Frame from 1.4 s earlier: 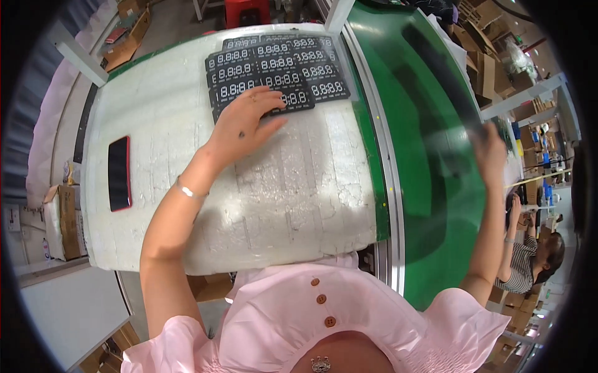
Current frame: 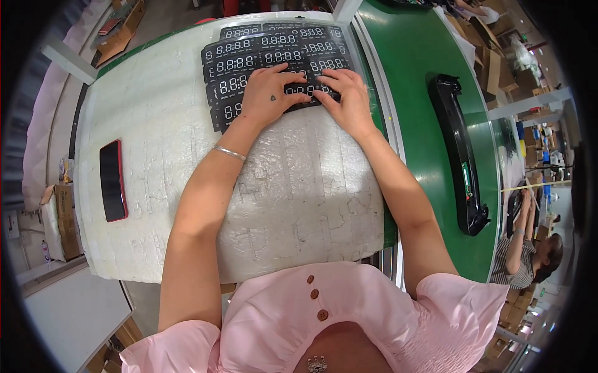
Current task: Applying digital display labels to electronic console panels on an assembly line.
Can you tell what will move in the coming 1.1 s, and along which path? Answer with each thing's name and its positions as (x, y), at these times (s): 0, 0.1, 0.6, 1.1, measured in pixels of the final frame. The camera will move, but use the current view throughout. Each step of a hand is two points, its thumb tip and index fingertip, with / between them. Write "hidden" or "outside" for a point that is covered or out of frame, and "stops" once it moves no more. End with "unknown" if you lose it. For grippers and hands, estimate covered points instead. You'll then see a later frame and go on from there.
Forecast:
left hand: (308, 99)/(302, 81) (308, 99)/(302, 81) (307, 98)/(298, 78) (290, 90)/(287, 80)
right hand: (321, 92)/(323, 78) (320, 94)/(322, 80) (317, 96)/(318, 80) (342, 85)/(343, 89)

